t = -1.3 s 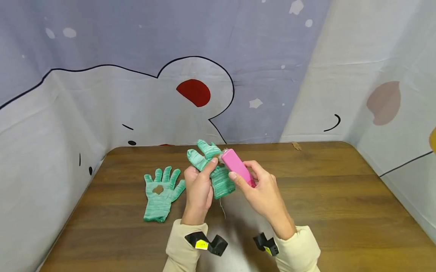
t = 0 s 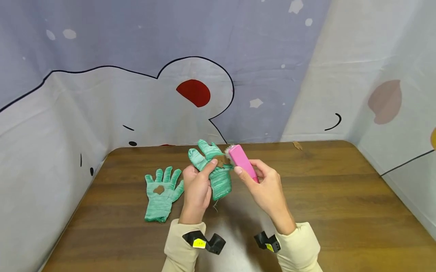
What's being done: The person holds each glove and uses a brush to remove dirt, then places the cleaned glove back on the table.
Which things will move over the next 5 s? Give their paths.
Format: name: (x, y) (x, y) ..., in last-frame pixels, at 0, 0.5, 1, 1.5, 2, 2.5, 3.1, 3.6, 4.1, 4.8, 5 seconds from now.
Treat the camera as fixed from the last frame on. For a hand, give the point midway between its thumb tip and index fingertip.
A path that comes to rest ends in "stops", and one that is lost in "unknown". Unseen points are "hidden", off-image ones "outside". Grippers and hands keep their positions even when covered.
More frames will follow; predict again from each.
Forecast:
green striped knit glove: (217, 171) (222, 173) (224, 174) (224, 173) (223, 176) (224, 175) (222, 173) (222, 175) (226, 174) stops
pink cleaning brush: (244, 165) (241, 167) (248, 165) (250, 160) (239, 167) (246, 165) (249, 162) (241, 166) (256, 165) (244, 165) (243, 166)
left hand: (214, 156) (222, 159) (222, 160) (219, 159) (223, 160) (222, 160) (220, 160) (220, 159) (220, 160) (226, 164) (226, 164)
right hand: (239, 166) (236, 167) (244, 164) (245, 161) (235, 163) (243, 160) (246, 159) (237, 163) (252, 159) (241, 162) (240, 162)

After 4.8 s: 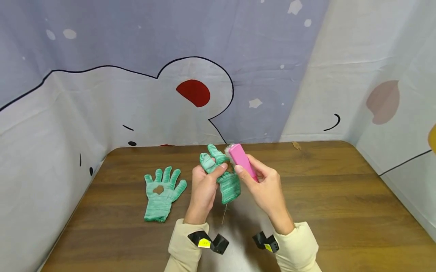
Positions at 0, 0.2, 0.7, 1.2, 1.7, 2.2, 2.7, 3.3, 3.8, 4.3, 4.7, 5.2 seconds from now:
green striped knit glove: (225, 177) (225, 177) (223, 173) (227, 177) (225, 177) (223, 177) (224, 176) (219, 174) (216, 172) (224, 177) (221, 175) (222, 173)
pink cleaning brush: (243, 165) (242, 165) (253, 164) (249, 161) (240, 166) (245, 166) (252, 160) (242, 165) (253, 164) (239, 166) (240, 165) (259, 160)
left hand: (226, 163) (226, 164) (221, 160) (228, 164) (225, 162) (221, 161) (223, 161) (217, 159) (212, 158) (224, 160) (218, 158) (218, 158)
right hand: (241, 162) (239, 162) (251, 159) (247, 157) (236, 162) (243, 161) (249, 157) (238, 161) (250, 159) (236, 162) (236, 161) (255, 157)

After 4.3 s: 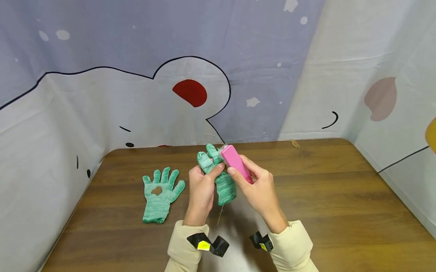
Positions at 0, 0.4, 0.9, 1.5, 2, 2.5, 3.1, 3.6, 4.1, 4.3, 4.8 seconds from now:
green striped knit glove: (222, 178) (219, 175) (220, 173) (224, 176) (220, 176) (224, 175) (227, 176) (222, 170) (220, 169) (221, 172) (207, 169)
pink cleaning brush: (236, 166) (238, 165) (257, 160) (239, 164) (237, 168) (245, 165) (243, 164) (248, 164) (243, 165) (246, 163) (249, 162)
left hand: (222, 161) (215, 158) (216, 158) (221, 160) (217, 159) (218, 159) (222, 157) (214, 157) (212, 153) (210, 154) (202, 157)
right hand: (234, 162) (234, 161) (253, 156) (236, 162) (234, 163) (240, 160) (239, 161) (243, 160) (240, 161) (242, 159) (246, 159)

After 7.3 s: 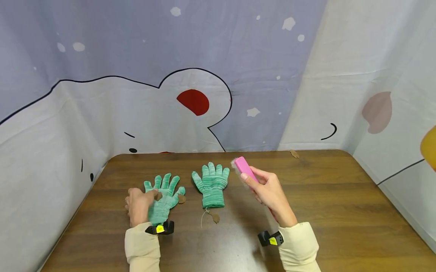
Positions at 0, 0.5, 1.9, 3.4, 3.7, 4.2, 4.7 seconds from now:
light green knit glove: (161, 200) (165, 197) (197, 170) (224, 176) stops
pink cleaning brush: (247, 173) (247, 174) (234, 175) (236, 170) (237, 171) (245, 168) (249, 166)
left hand: (148, 190) (156, 194) (194, 171) (224, 165) (223, 166) (225, 167) (221, 165)
right hand: (243, 171) (243, 172) (230, 173) (232, 167) (232, 168) (240, 165) (245, 162)

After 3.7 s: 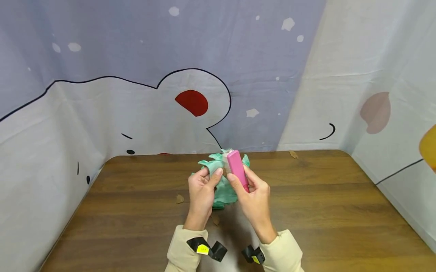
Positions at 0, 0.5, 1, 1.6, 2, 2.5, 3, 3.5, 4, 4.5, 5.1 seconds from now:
pink cleaning brush: (238, 172) (246, 169) (250, 167) (235, 173) (231, 177) (236, 173) (237, 172) (231, 177) (236, 174) (238, 173) (232, 175)
left hand: (223, 168) (226, 169) (221, 166) (219, 167) (213, 166) (214, 167) (213, 163) (214, 162) (216, 164) stops
right hand: (233, 170) (241, 166) (245, 163) (232, 170) (228, 173) (233, 170) (233, 169) (227, 173) (232, 171) (234, 170) (229, 172)

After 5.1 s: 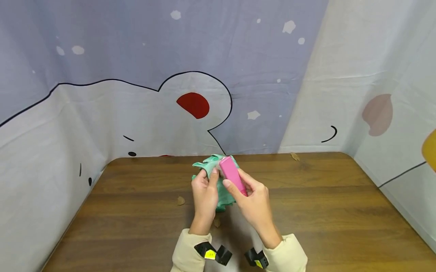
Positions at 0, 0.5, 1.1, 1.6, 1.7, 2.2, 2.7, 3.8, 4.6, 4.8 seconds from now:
pink cleaning brush: (233, 178) (240, 175) (263, 165) (233, 179) (234, 179) (251, 170) (244, 170) (240, 176) (232, 179) (235, 177)
right hand: (230, 174) (236, 172) (257, 163) (229, 175) (230, 175) (246, 168) (239, 170) (237, 172) (227, 177) (230, 176)

